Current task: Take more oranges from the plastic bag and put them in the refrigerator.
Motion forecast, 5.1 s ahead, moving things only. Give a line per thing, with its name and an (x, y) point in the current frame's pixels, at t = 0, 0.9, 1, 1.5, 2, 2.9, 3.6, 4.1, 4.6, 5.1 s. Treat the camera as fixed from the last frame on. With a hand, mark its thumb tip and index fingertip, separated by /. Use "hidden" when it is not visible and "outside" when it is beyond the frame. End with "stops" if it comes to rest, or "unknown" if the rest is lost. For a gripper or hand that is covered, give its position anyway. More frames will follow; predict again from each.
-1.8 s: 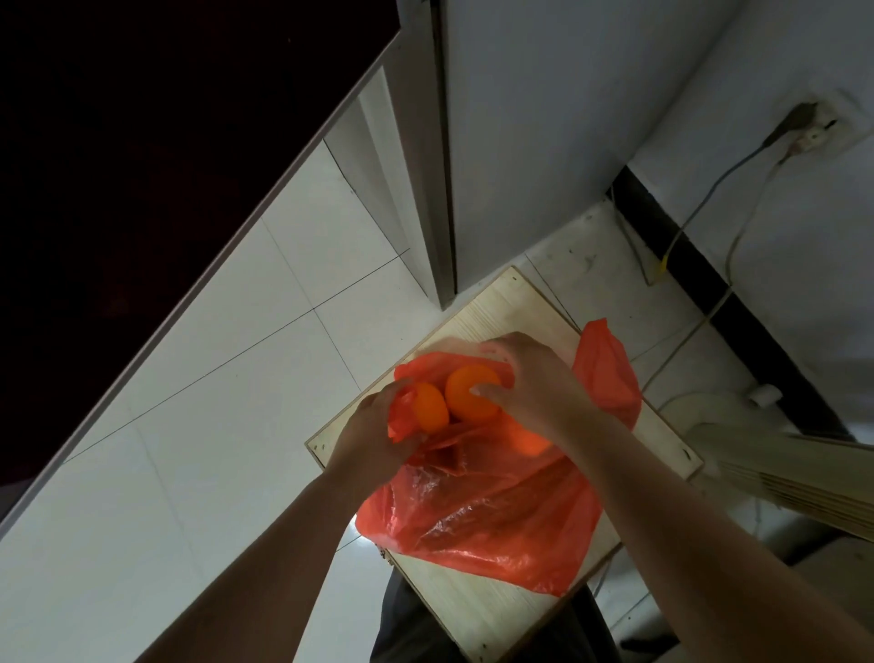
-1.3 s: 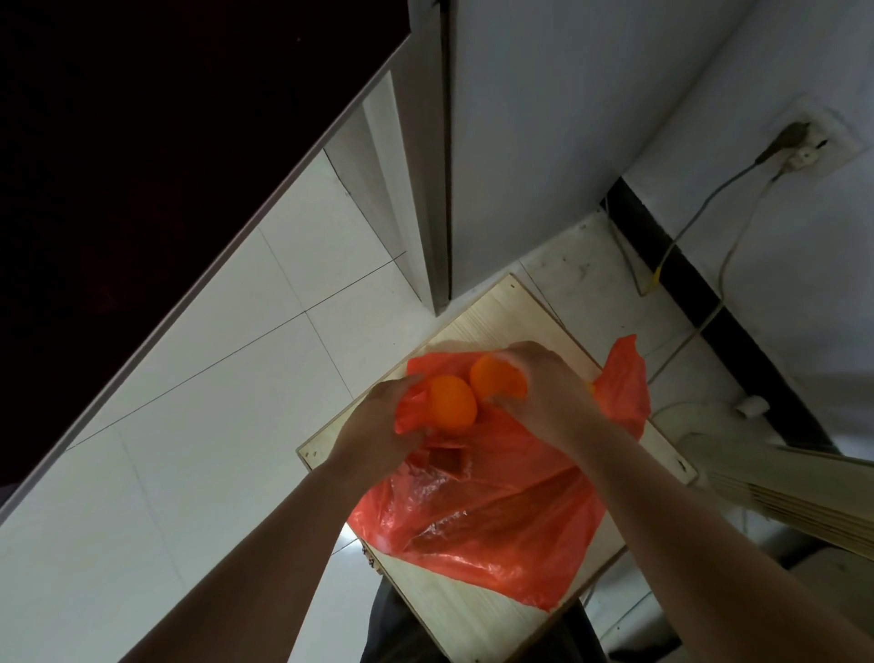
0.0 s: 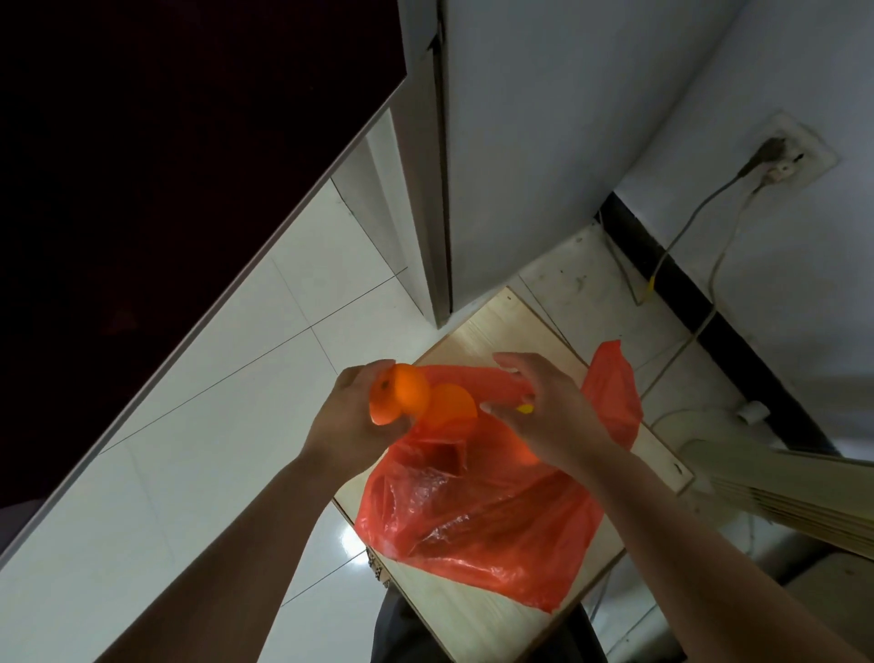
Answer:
orange: (399, 394) (389, 406) (388, 404) (479, 505) outside hidden hidden hidden hidden hidden
orange: (449, 411) (448, 395) (466, 396) hidden hidden hidden hidden hidden hidden hidden
left hand: (416, 416)/(391, 359) (406, 428)/(383, 369) (406, 429)/(384, 363) (521, 595)/(484, 388) outside unknown
right hand: (480, 399)/(491, 346) (449, 400)/(463, 352) (465, 394)/(484, 339) unknown

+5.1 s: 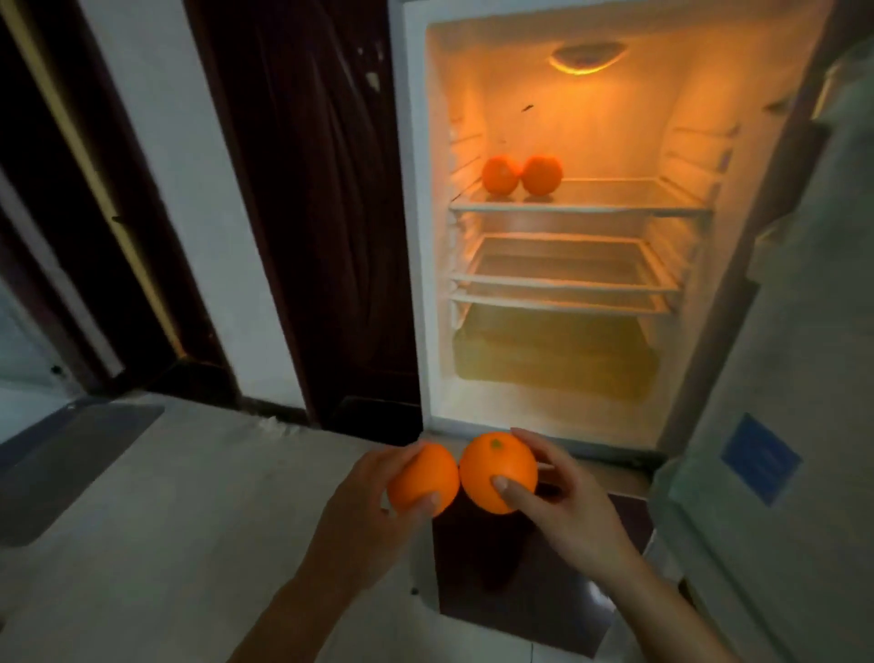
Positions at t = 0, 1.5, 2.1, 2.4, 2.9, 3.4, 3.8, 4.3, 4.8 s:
orange: (423, 478) (506, 183) (506, 181) (502, 180) stops
orange: (498, 472) (549, 176) (547, 175) (545, 174) stops
left hand: (438, 507)/(426, 444) (515, 198)/(506, 164) (513, 198)/(509, 166) (507, 196)/(505, 165) (507, 192)/(505, 162) (503, 190)/(502, 162) (507, 188)/(503, 161) (513, 183)/(517, 174) (462, 273)/(481, 262)
right hand: (502, 485)/(510, 431) (537, 185)/(562, 149) (539, 184)/(552, 149) (538, 184)/(547, 150) (537, 180)/(550, 148) (537, 182)/(544, 147) (536, 181)/(546, 146) (532, 194)/(546, 164) (498, 305)/(513, 279)

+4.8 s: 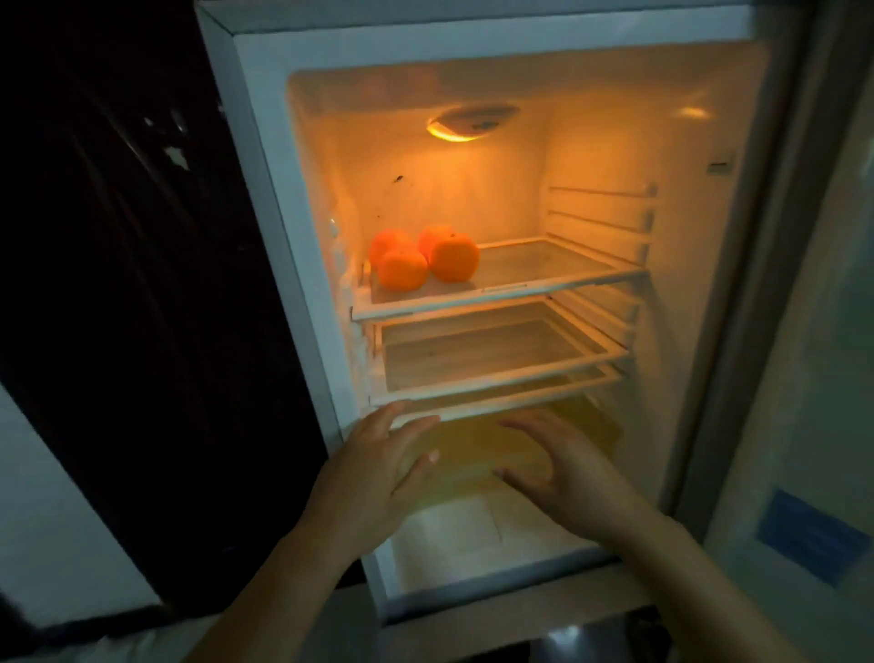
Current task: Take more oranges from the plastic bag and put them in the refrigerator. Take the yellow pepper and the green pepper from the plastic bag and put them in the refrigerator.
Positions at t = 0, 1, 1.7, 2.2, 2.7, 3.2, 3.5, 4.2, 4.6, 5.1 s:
left hand: (436, 451)/(443, 408) outside unknown
right hand: (492, 471)/(492, 420) outside unknown

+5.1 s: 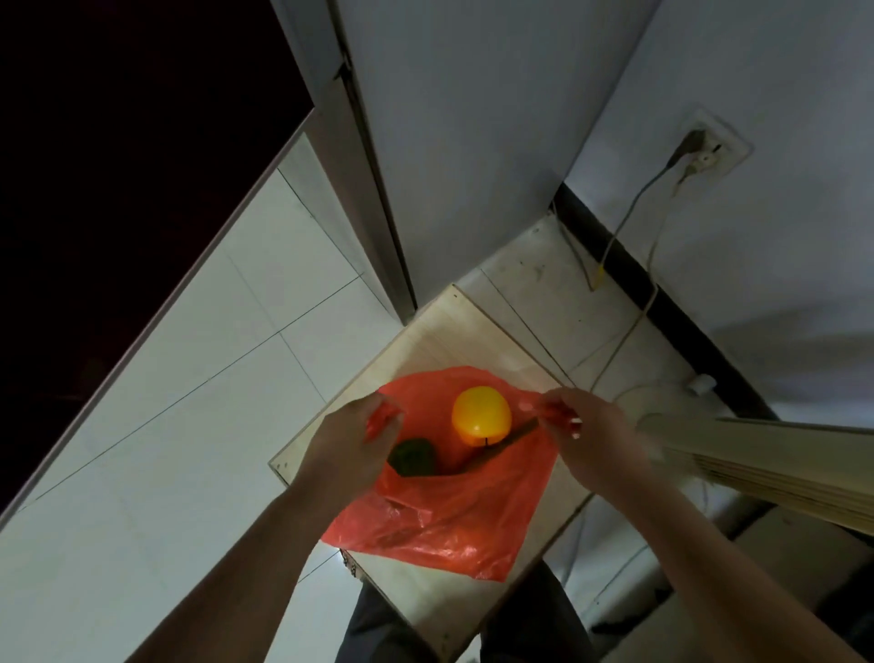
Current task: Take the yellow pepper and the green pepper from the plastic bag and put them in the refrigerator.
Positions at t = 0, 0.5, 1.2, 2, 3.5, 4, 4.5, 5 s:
red plastic bag: (444, 485) (458, 497) (459, 495) (436, 522) stops
yellow apple-shaped pepper: (481, 416) (481, 416) (490, 431) (445, 449) (351, 470) (348, 491) outside outside
green bell pepper: (412, 458) (412, 458) (412, 458) hidden (419, 472) (508, 554) outside hidden
left hand: (399, 408)/(403, 410) (424, 465)/(429, 441) (409, 483)/(405, 431) (457, 461)/(441, 410) (368, 485)/(328, 446) (370, 550)/(324, 432) outside/(164, 578) unknown
right hand: (543, 415)/(535, 408) (550, 486)/(550, 456) (483, 455)/(482, 398) (436, 497)/(462, 409) (411, 491)/(420, 432) (501, 571)/(565, 475) outside outside

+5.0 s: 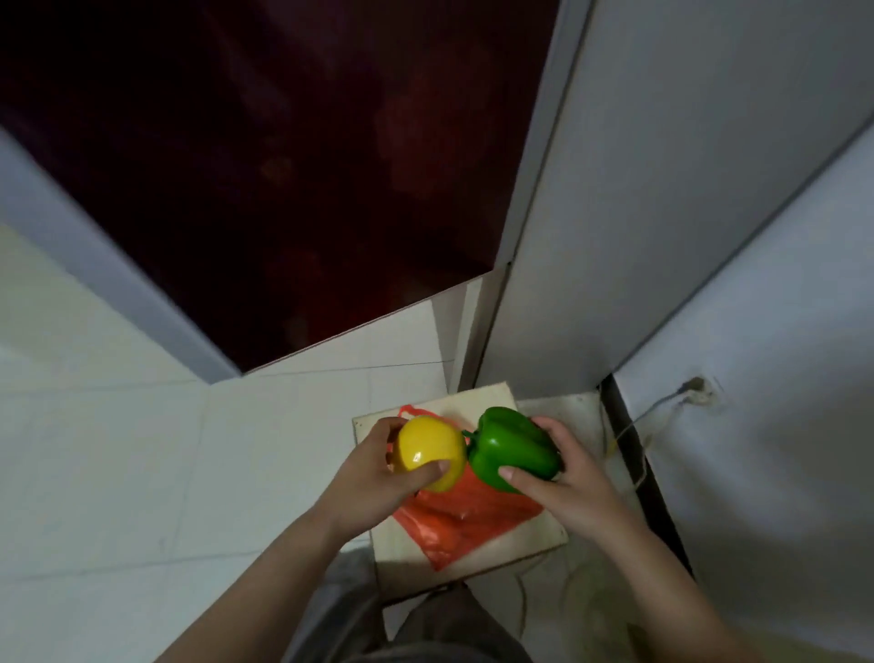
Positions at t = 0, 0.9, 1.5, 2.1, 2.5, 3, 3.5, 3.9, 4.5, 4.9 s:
yellow apple-shaped pepper: (430, 452) outside outside outside (61, 74) (250, 56) (413, 9) outside outside outside
green bell pepper: (512, 450) outside outside outside (86, 71) (233, 57) (392, 11) outside outside outside
left hand: (447, 466)/(417, 420) outside outside outside (21, 44)/(26, 27) (208, 15)/(241, 6) outside outside outside outside
right hand: (497, 474)/(520, 427) outside outside outside (60, 73)/(87, 47) (209, 53)/(249, 27) (369, 20)/outside outside outside outside

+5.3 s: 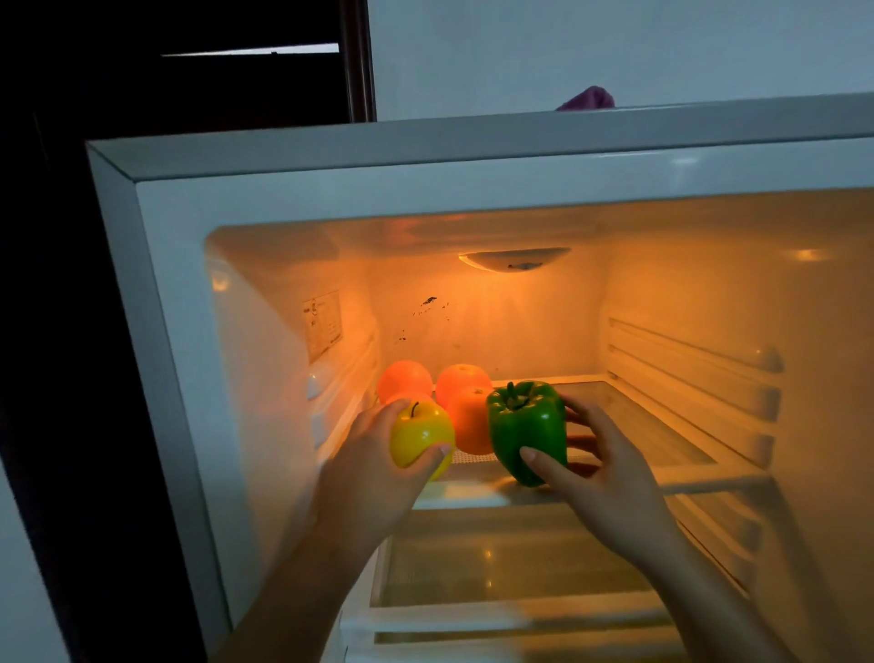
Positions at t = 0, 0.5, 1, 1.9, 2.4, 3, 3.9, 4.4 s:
green bell pepper: (527, 431) (546, 441) (560, 600) (420, 573) (437, 582) (442, 569) (497, 533) (494, 534)
left hand: (450, 445)/(415, 393) (445, 441)/(407, 386) (484, 620)/(460, 551) (437, 596)/(395, 524) (438, 586)/(414, 533) (442, 585)/(415, 521) (464, 594)/(452, 572) (463, 595)/(451, 569)
right hand: (533, 463)/(549, 388) (553, 480)/(570, 404) (562, 642)/(582, 553) (534, 646)/(542, 582) (453, 617)/(457, 540) (461, 595)/(467, 540) (507, 564)/(523, 519) (508, 583)/(530, 527)

